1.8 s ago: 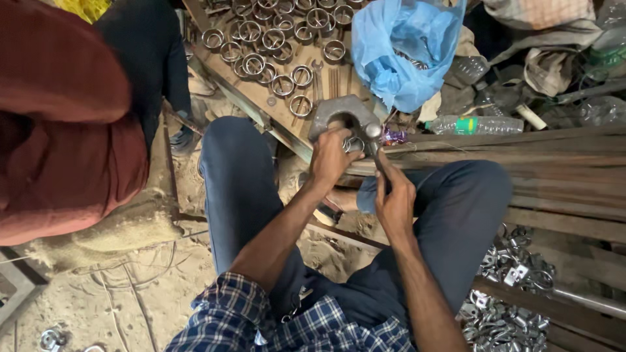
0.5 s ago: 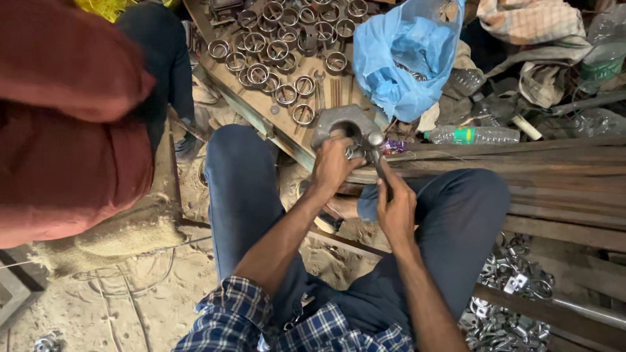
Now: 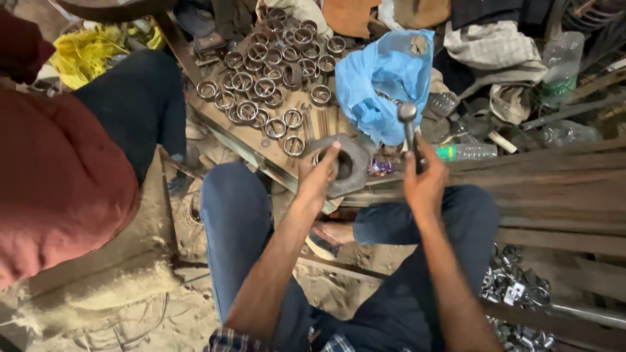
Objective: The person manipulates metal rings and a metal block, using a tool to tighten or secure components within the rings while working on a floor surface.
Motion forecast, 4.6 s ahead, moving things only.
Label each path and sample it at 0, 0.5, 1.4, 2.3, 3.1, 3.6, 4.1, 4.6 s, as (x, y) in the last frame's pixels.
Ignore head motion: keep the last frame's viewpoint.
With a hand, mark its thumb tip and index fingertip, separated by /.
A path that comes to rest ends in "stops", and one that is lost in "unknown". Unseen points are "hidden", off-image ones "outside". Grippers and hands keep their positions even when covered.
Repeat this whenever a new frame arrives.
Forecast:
ball-peen hammer: (412, 135) (388, 134) (413, 162) (417, 166) stops
bunch of shiny steel rings: (320, 158) (301, 158) (308, 164) (311, 161) (310, 157) (308, 159) (301, 159) (303, 151)
left hand: (337, 148)/(337, 148) (300, 150)/(306, 131) (301, 149)/(312, 146) (305, 144)/(316, 142) (304, 150)/(306, 140) (297, 157)/(301, 147) (293, 158)/(297, 147) (301, 149)/(301, 137)
right hand: (410, 153)/(416, 134) (385, 141)/(373, 122) (398, 161)/(398, 144) (361, 109)/(359, 103) (322, 56)/(326, 53) (322, 60)/(325, 58) (319, 67)/(323, 60) (315, 65)/(327, 66)

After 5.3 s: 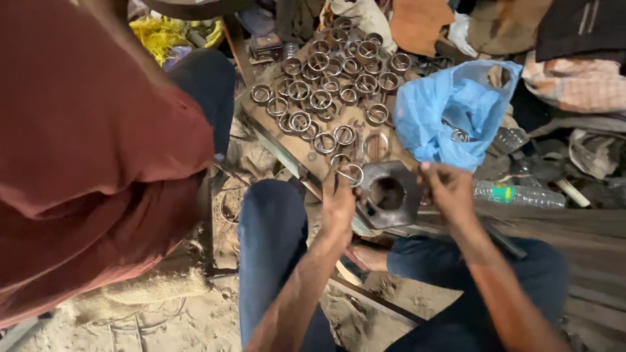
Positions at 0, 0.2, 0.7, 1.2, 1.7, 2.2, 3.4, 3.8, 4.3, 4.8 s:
bunch of shiny steel rings: (348, 176) (345, 176) (352, 179) (351, 183) (363, 189) (364, 188) (337, 184) (328, 184) (333, 183) (349, 187)
metal collar with a thin rod stem: (377, 147) (378, 175) (374, 176) (372, 175) (367, 177) (365, 179) (368, 184) (372, 172) (380, 171) (370, 179)
left hand: (346, 170)/(351, 165) (350, 170)/(351, 167) (353, 175)/(352, 169) (359, 180)/(356, 174) (363, 194)/(369, 181) (362, 196)/(371, 182) (348, 176)/(347, 173) (336, 177)/(334, 172) (342, 181)/(341, 175) (356, 182)/(356, 179)
right hand: (424, 163)/(418, 176) (425, 201)/(416, 207) (417, 200)/(409, 208) (412, 200)/(405, 213) (402, 204)/(397, 211) (397, 210)/(398, 204) (402, 213)/(404, 208) (399, 205)/(399, 202) (406, 204)/(406, 201) (394, 210)/(395, 205)

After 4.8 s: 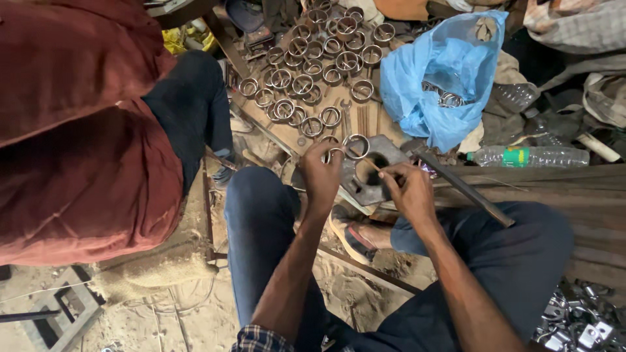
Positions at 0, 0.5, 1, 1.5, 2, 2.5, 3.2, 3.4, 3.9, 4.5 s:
bunch of shiny steel rings: (333, 155) (344, 158) (345, 159) (345, 160) (345, 160) (346, 159) (347, 160) (348, 158) (347, 163) (349, 164)
left hand: (339, 149)/(339, 147) (349, 153)/(351, 151) (349, 156)/(351, 150) (351, 155)/(350, 150) (349, 154)/(351, 151) (349, 155)/(351, 151) (352, 155)/(353, 152) (351, 155)/(352, 152) (352, 155)/(352, 154) (356, 157)/(357, 155)

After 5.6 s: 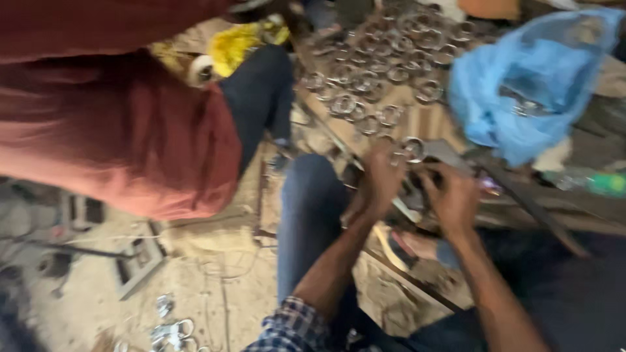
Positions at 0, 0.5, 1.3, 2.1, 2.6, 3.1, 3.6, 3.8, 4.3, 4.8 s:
bunch of shiny steel rings: (398, 156) (390, 158) (388, 158) (390, 157) (390, 158) (389, 159) (376, 152) (368, 153) (377, 159) (377, 159)
left hand: (402, 155)/(401, 153) (392, 154)/(395, 152) (395, 154)/(395, 151) (398, 153)/(397, 148) (398, 152)/(398, 148) (395, 153)/(394, 150) (383, 141)/(382, 138) (373, 139)/(371, 138) (386, 153)/(382, 149) (388, 156)/(384, 149)

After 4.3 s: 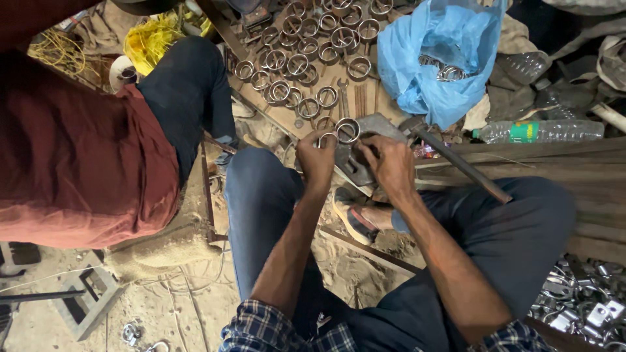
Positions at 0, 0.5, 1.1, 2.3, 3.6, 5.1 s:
bunch of shiny steel rings: (326, 141) (326, 141) (324, 141) (301, 153) (298, 143) (315, 141)
metal collar with a thin rod stem: (347, 130) (348, 130) (347, 130) (365, 117) (360, 132) (361, 146)
left hand: (333, 134)/(329, 130) (335, 136)/(331, 131) (331, 135)/(327, 130) (312, 151)/(313, 139) (305, 135)/(310, 130) (315, 135)/(313, 126)
right hand: (362, 148)/(365, 140) (364, 146)/(366, 138) (363, 144)/(367, 138) (380, 133)/(383, 131) (380, 146)/(383, 140) (380, 154)/(381, 146)

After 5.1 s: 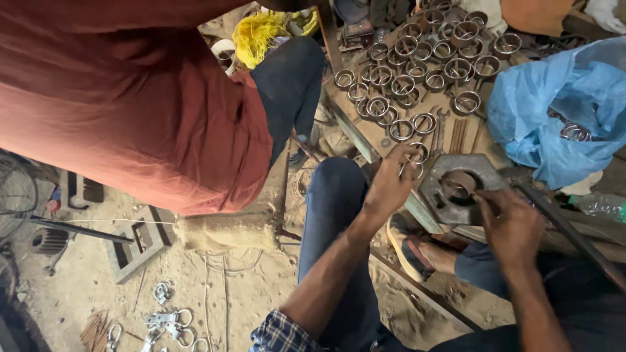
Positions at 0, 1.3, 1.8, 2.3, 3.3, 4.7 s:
bunch of shiny steel rings: (411, 168) (406, 169) (412, 171) (412, 171) (406, 167) (409, 181)
metal collar with a thin rod stem: (458, 186) (457, 175) (443, 172) (441, 171) (437, 170) (444, 140)
left hand: (413, 163)/(413, 152) (406, 160)/(406, 155) (410, 161)/(410, 156) (412, 162)/(411, 156) (405, 159)/(405, 152) (413, 172)/(413, 166)
right hand: (478, 200)/(482, 193) (473, 190)/(475, 187) (455, 187)/(461, 180) (457, 190)/(459, 179) (452, 187)/(457, 179) (459, 156)/(465, 150)

